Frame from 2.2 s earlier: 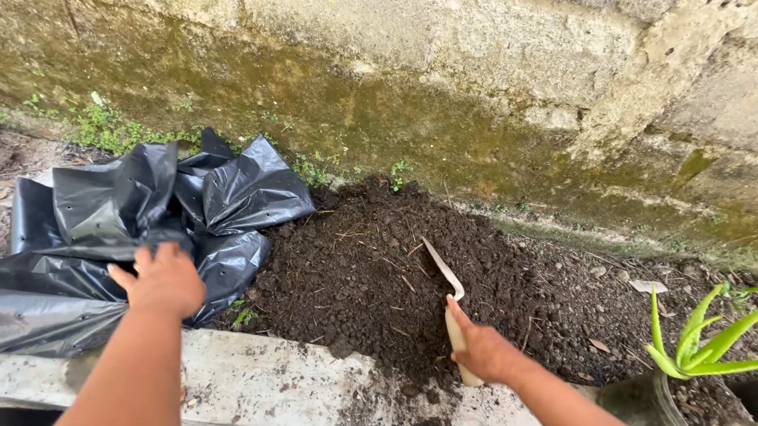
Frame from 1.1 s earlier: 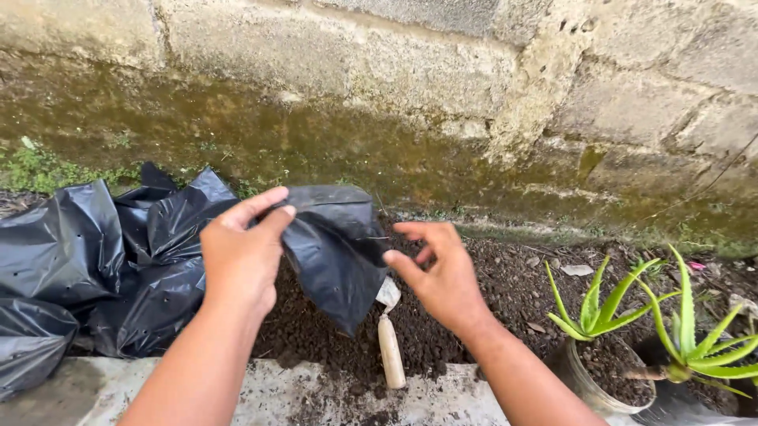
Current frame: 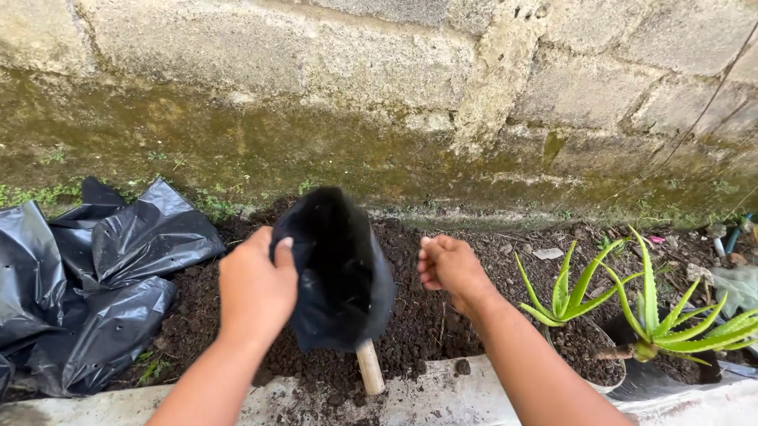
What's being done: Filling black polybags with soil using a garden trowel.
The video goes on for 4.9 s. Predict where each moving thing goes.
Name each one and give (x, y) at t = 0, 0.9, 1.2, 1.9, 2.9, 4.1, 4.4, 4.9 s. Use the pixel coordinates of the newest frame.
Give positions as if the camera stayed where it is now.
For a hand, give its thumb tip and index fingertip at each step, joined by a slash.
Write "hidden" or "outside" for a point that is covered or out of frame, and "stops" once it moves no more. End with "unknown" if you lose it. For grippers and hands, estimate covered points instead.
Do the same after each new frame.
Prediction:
garden trowel with wooden handle: (366, 348) (366, 348) (366, 348) (366, 348) (366, 348) (397, 294) (425, 270) (388, 328)
black plastic polybag: (332, 272) (355, 281) (342, 283) (383, 290) (329, 294) (255, 304) (258, 313) (272, 319)
left hand: (285, 240)/(282, 244) (305, 255)/(320, 259) (279, 240)/(292, 245) (367, 282)/(358, 275) (273, 306)/(296, 254) (226, 317)/(204, 271) (227, 325)/(207, 277) (244, 332)/(225, 284)
right hand: (425, 240)/(422, 257) (399, 258)/(400, 254) (386, 269)/(382, 277) (410, 235)/(401, 243) (371, 313)/(354, 268) (404, 327)/(407, 305) (429, 295)/(438, 283) (394, 340)/(401, 341)

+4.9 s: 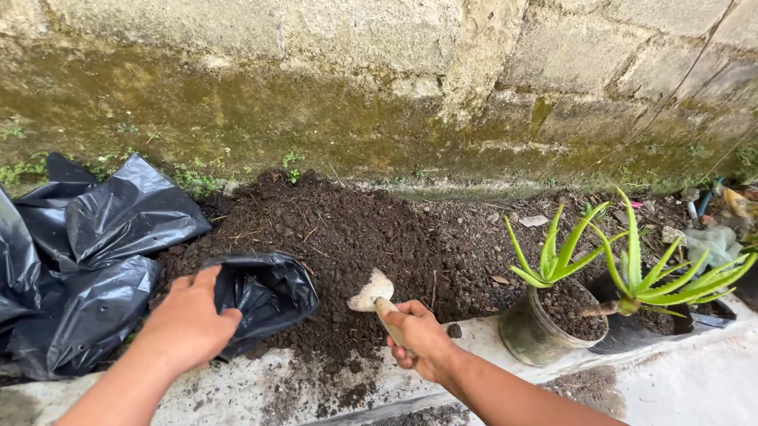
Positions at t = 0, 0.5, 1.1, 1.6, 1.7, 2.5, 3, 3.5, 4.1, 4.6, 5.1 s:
garden trowel with wooden handle: (380, 302) (379, 292) (382, 293) (338, 292) (331, 288) (436, 299) (390, 296) (399, 277) (315, 324) (410, 245) (445, 310)
black plastic polybag: (261, 299) (275, 312) (282, 297) (308, 291) (294, 303) (288, 325) (283, 329) (285, 328) (281, 328) (278, 335) (282, 337)
left hand: (232, 313)/(209, 265) (256, 329)/(236, 279) (275, 321)/(241, 260) (300, 334)/(266, 260) (283, 332)/(247, 266) (287, 347)/(244, 289) (282, 351)/(238, 291) (287, 355)/(240, 293) (282, 373)/(247, 294) (271, 353)/(223, 304) (270, 339)/(245, 299)
right hand: (385, 314)/(392, 315) (403, 303)/(400, 305) (433, 298)/(426, 302) (358, 320)/(354, 299) (360, 317)/(350, 291) (432, 325)/(436, 319) (399, 317)/(393, 320) (434, 296)/(422, 304) (343, 351)/(342, 350) (448, 284)/(451, 264) (441, 333)/(456, 331)

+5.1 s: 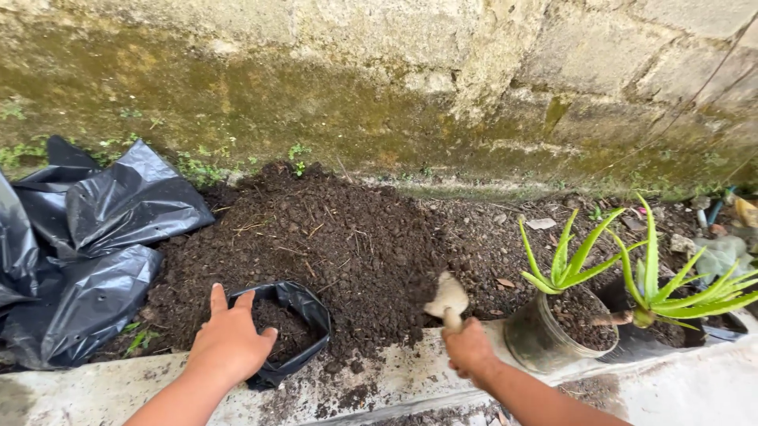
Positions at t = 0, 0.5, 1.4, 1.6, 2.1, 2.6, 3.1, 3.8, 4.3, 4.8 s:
garden trowel with wooden handle: (450, 310) (396, 296) (315, 334) (316, 319) (310, 313) (372, 250) (449, 319) (389, 308) (400, 289) (318, 329)
black plastic polybag: (282, 330) (280, 333) (279, 339) (273, 337) (267, 332) (271, 331) (272, 329) (262, 334) (272, 338) (267, 337)
left hand: (270, 332)/(245, 291) (258, 326)/(255, 299) (242, 354)/(243, 317) (230, 355)/(226, 313) (222, 357)/(219, 311) (239, 339)/(215, 300) (308, 378)/(307, 363) (300, 348)/(298, 329) (240, 329)/(265, 291) (230, 371)/(220, 310)
right hand: (442, 332)/(457, 330) (404, 323)/(408, 320) (356, 373)/(341, 343) (367, 360)/(330, 320) (362, 354)/(329, 310) (419, 292)/(415, 265) (461, 351)/(473, 341) (403, 339)/(409, 340) (438, 321)/(435, 318) (356, 353)/(366, 353)

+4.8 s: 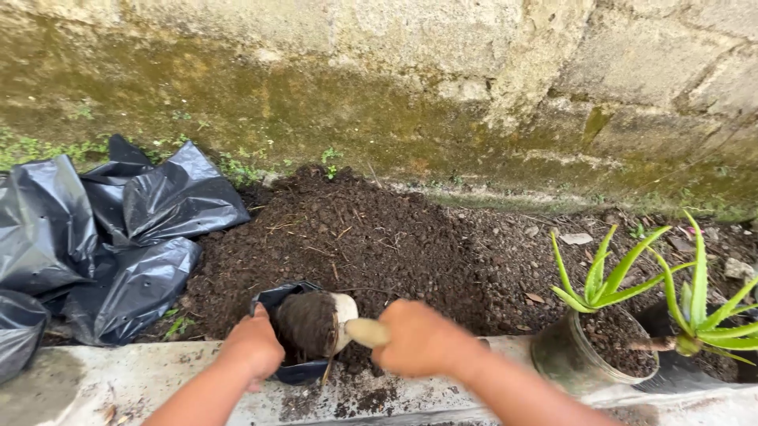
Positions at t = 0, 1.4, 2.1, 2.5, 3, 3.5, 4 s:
garden trowel with wooden handle: (345, 327) (455, 274) (435, 259) (375, 307) (337, 337) (454, 268) (422, 341)
left hand: (261, 362)/(254, 303) (278, 316)/(263, 294) (270, 309)/(262, 287) (252, 351)/(247, 307) (254, 361)/(247, 306) (285, 339)/(286, 306) (350, 378)/(335, 337)
right hand: (381, 352)/(391, 353) (456, 310)/(468, 305) (460, 306)/(462, 298) (418, 327)/(433, 333) (385, 363)/(364, 324) (490, 306)/(502, 284) (457, 370)/(458, 350)

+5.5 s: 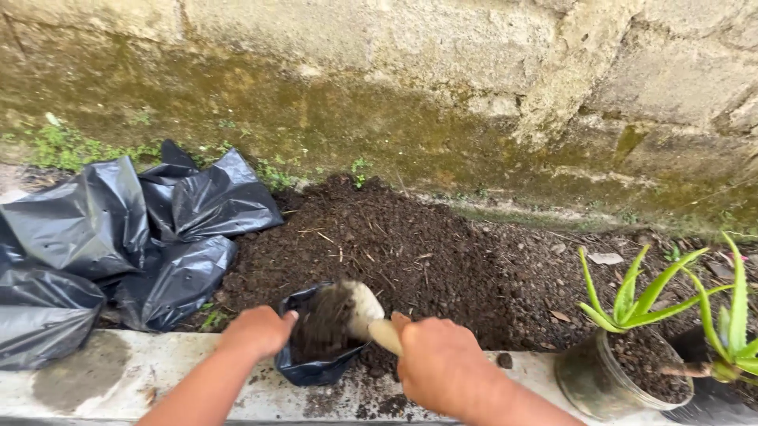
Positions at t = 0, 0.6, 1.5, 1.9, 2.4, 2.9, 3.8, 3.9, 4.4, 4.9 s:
garden trowel with wooden handle: (368, 324) (366, 332) (453, 260) (480, 277) (420, 288) (441, 263) (370, 316) (369, 323) (366, 330) (420, 279)
left hand: (292, 314)/(270, 327) (275, 328)/(264, 328) (261, 230)/(254, 232) (265, 235)/(263, 240) (267, 236)/(266, 242) (276, 241)/(278, 250) (290, 356)/(287, 300) (290, 355)/(288, 298) (283, 355)/(281, 300) (296, 321)/(285, 302)
right hand: (403, 363)/(395, 333) (423, 357)/(385, 322) (482, 299)/(474, 265) (485, 317)/(495, 301) (425, 334)/(427, 323) (463, 305)/(455, 297) (403, 357)/(396, 314) (407, 362)/(393, 322) (422, 362)/(388, 324) (457, 303)/(432, 276)

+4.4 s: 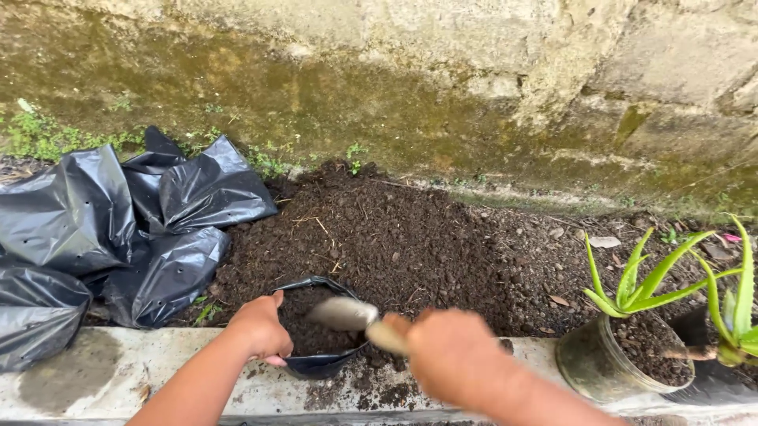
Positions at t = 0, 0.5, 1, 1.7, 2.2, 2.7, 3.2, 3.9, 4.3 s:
garden trowel with wooden handle: (370, 324) (422, 269) (424, 314) (424, 314) (424, 314) (424, 314) (431, 312) (481, 258) (514, 305)
left hand: (283, 351)/(278, 294) (295, 315)/(282, 297) (285, 312)/(266, 326) (267, 337)/(245, 344) (275, 309)/(264, 326) (280, 318)/(285, 288) (322, 379)/(313, 355) (338, 391)/(317, 379) (334, 323)/(330, 272)
right hand: (429, 356)/(392, 317) (461, 293)/(434, 266) (359, 331)/(389, 357) (370, 317)/(372, 332) (360, 312)/(372, 320) (355, 322)/(344, 293) (426, 346)/(452, 314) (496, 287)/(508, 277) (503, 313)/(511, 324)

